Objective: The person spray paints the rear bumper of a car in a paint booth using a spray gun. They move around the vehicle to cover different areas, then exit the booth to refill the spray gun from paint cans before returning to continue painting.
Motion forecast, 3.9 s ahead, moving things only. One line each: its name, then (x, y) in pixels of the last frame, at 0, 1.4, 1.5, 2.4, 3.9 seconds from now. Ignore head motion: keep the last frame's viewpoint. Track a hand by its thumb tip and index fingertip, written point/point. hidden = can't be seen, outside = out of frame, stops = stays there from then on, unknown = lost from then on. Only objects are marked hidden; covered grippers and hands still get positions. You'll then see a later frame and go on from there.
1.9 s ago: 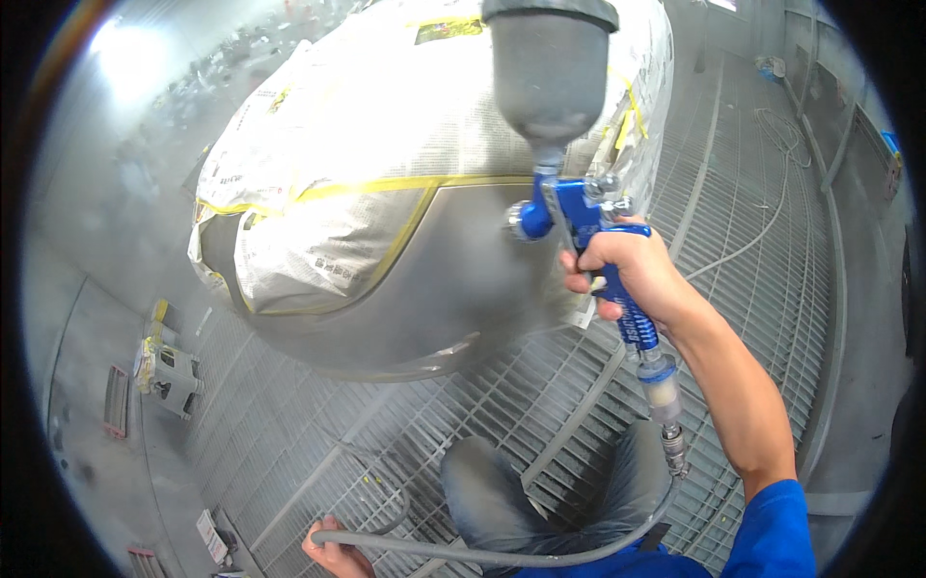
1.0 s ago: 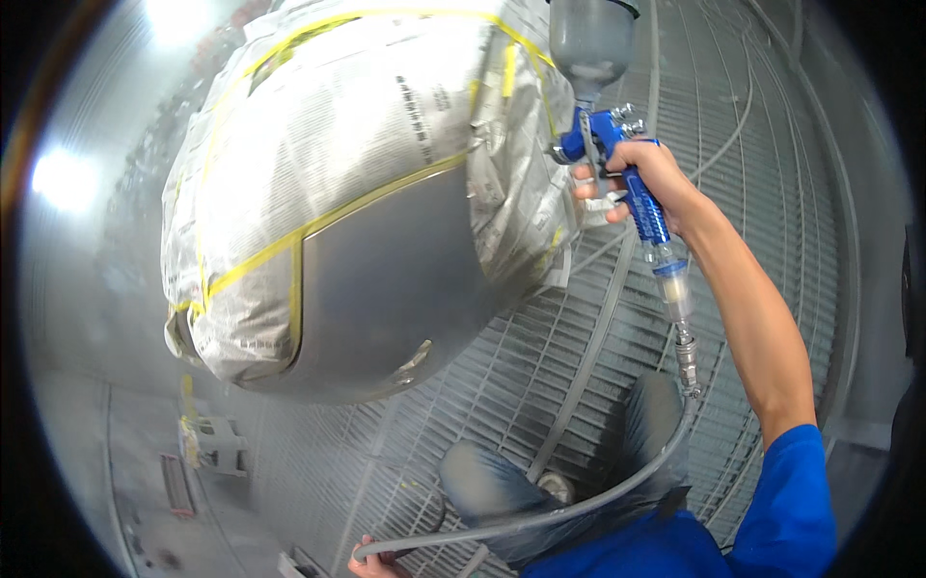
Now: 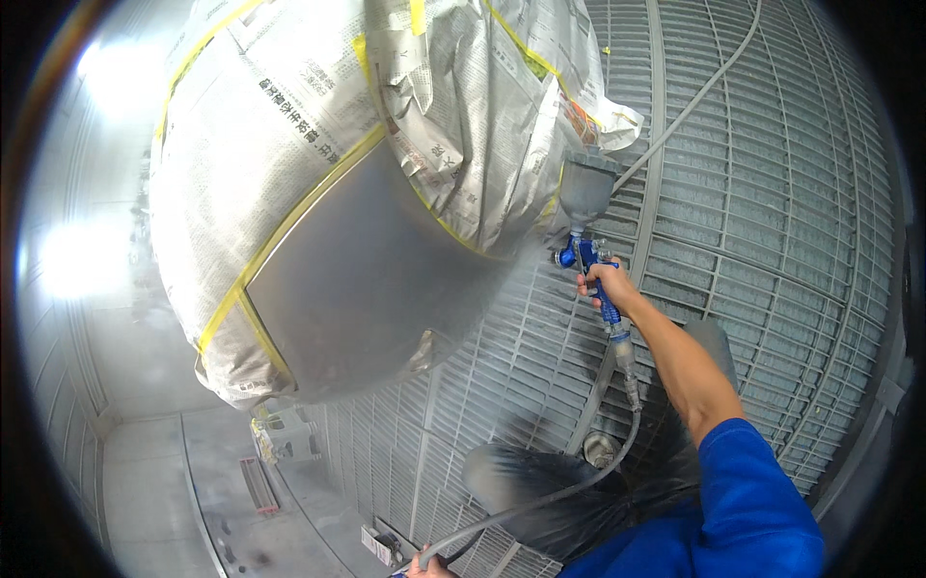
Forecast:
blue spray gun with grey cup: (583, 249) (788, 323) (799, 325) (702, 346) outside
round grey cup lid: (590, 160) hidden hidden (791, 340) hidden
grey air hose: (528, 506) (540, 494) (535, 499) (510, 528) outside
left hand: (427, 550)/(427, 547) (505, 499)/(512, 518) (503, 499)/(509, 518) (457, 522)/(465, 528) outside
right hand: (589, 277)/(582, 278) (769, 371)/(778, 323) (774, 377)/(783, 329) (679, 376)/(695, 339) outside

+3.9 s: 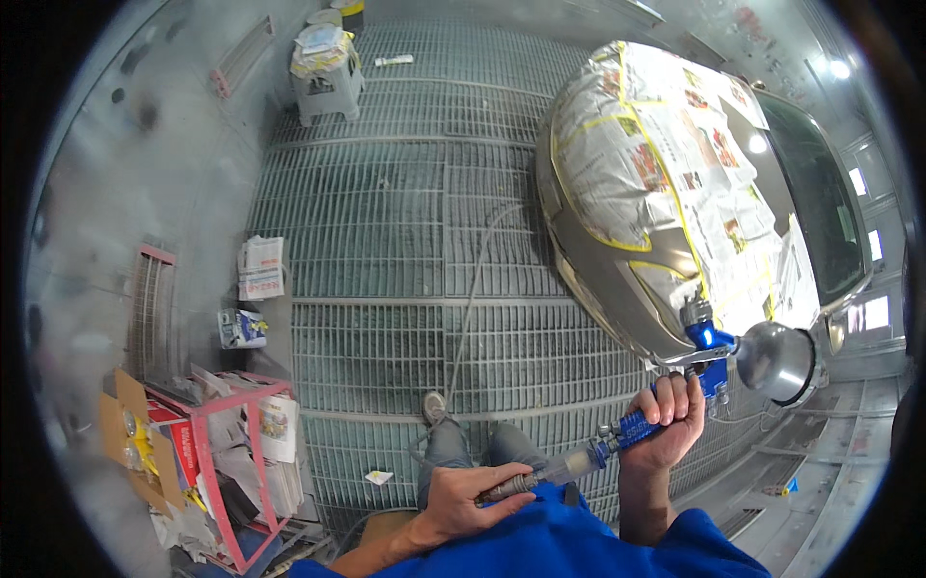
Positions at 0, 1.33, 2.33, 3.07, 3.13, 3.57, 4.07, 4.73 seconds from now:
blue spray gun with grey cup: (716, 358) (499, 74) outside outside outside outside outside outside
round grey cup lid: (800, 368) (483, 66) outside outside outside outside outside outside
grey air hose: (485, 499) hidden hidden hidden hidden hidden hidden outside
left hand: (530, 496)/(528, 468) (333, 173)/(333, 179) outside outside outside outside outside outside
right hand: (700, 378)/(689, 410) (500, 82)/(499, 68) outside outside outside outside outside outside

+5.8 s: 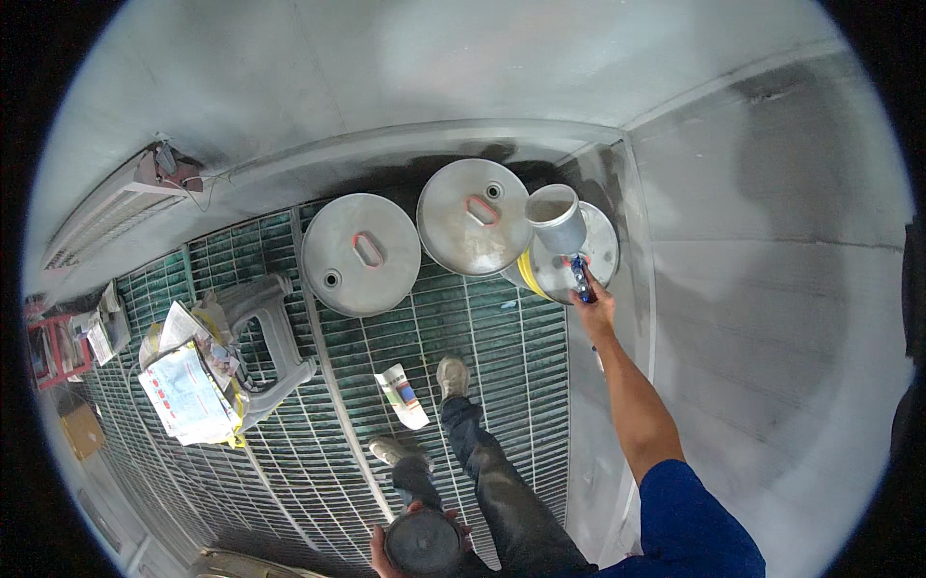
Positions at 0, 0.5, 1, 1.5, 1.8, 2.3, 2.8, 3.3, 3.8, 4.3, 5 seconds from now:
blue spray gun with grey cup: (569, 249) (557, 226) (559, 221) (561, 216) (562, 211) (565, 203) (558, 185) (556, 171) (573, 204) outside outside
round grey cup lid: (424, 543) (436, 532) (439, 528) (443, 524) (442, 522) (447, 525) (445, 530) (439, 536) (421, 561) outside outside
left hand: (374, 525)/(408, 512) (384, 510)/(423, 496) (387, 515)/(426, 497) (389, 504)/(428, 487) (390, 509)/(425, 490) (399, 509)/(434, 487) (399, 522)/(433, 497) (394, 531)/(426, 505) (375, 551)/(411, 528) outside outside
right hand: (570, 293)/(584, 266) (567, 266)/(577, 239) (572, 261)/(580, 232) (579, 255)/(585, 227) (584, 251)/(589, 223) (592, 238)/(591, 210) (599, 215)/(590, 182) (606, 192)/(590, 163) (586, 247)/(591, 241) outside outside

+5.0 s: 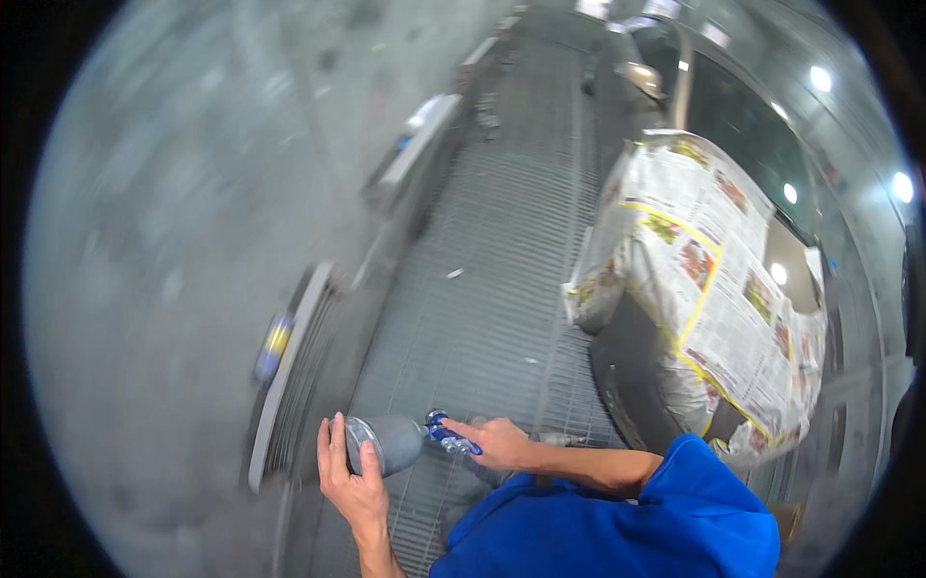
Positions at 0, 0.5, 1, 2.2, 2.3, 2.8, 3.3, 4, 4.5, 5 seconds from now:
blue spray gun with grey cup: (417, 436) (466, 201) (530, 97) (588, 52) (587, 51) (575, 23) (569, 16) (541, 7) (541, 3) outside
round grey cup lid: (356, 445) (449, 147) (533, 62) (593, 50) (590, 49) (576, 21) (571, 16) (540, 6) (544, 3) outside
left hand: (367, 449)/(336, 421) (456, 163)/(462, 139) (529, 70)/(543, 64) (546, 24)/(546, 24) (547, 25)/(547, 25) (554, 20)/(552, 20) (564, 16)/(564, 16) (545, 9)/(543, 9) (540, 4)/(540, 3) (535, 1)/(533, 0)
right hand: (468, 453)/(440, 420) (474, 253)/(468, 230) (524, 133)/(522, 118) (581, 52)/(583, 54) (581, 50)/(584, 53) (567, 23)/(567, 23) (559, 12)/(560, 12) (569, 3)/(568, 3) outside outside

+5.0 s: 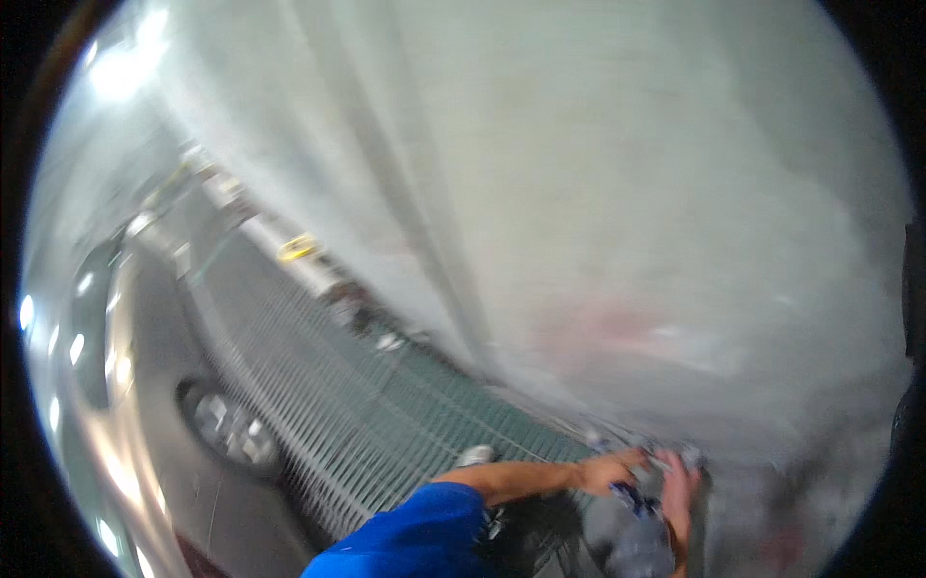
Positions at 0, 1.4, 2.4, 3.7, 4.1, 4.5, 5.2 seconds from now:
blue spray gun with grey cup: (625, 517) (592, 513) (607, 514) (599, 511) (615, 559) (611, 549) (618, 522)
round grey cup lid: (641, 555) (556, 550) (578, 551) (564, 552) outside (598, 575) (606, 547)
grey metal booth door: (608, 260) (690, 257) (686, 256) (688, 260) (671, 180) (571, 146) (474, 239)
left hand: (613, 497)/(629, 488) (603, 484)/(607, 476) (611, 483)/(614, 476) (603, 488)/(611, 477) (634, 451)/(638, 432) (650, 350)/(653, 353) (535, 251)/(538, 250)
right hand: (672, 454)/(667, 454) (779, 486)/(774, 475) (791, 476)/(771, 490) (613, 521)/(600, 517) (620, 541)/(606, 539) (646, 546)/(631, 547) (628, 507)/(614, 511)

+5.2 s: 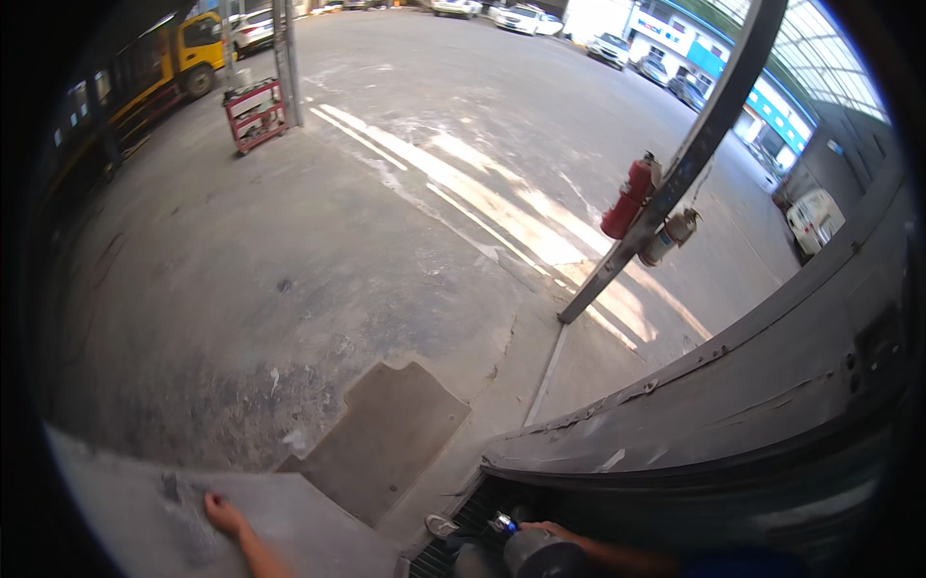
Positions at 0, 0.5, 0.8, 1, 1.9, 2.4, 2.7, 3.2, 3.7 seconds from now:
blue spray gun with grey cup: (527, 546) (412, 434) (368, 352) (318, 329) (153, 281) (73, 303) (54, 314) hidden hidden
round grey cup lid: (553, 564) (423, 455) (361, 339) (307, 322) (146, 290) (61, 306) (44, 318) hidden hidden
left hand: (216, 501)/(215, 496) (212, 538)/(192, 548) (245, 424)/(225, 431) (204, 378)/(191, 381) (108, 262)/(103, 259) (64, 299)/(61, 296) (46, 313)/(44, 308) unknown
right hand: (512, 538)/(513, 545) (394, 450)/(400, 459) (346, 350)/(354, 358) (311, 329)/(319, 336) (148, 282)/(154, 282) (85, 302)/(84, 308) (65, 314)/(62, 322) unknown

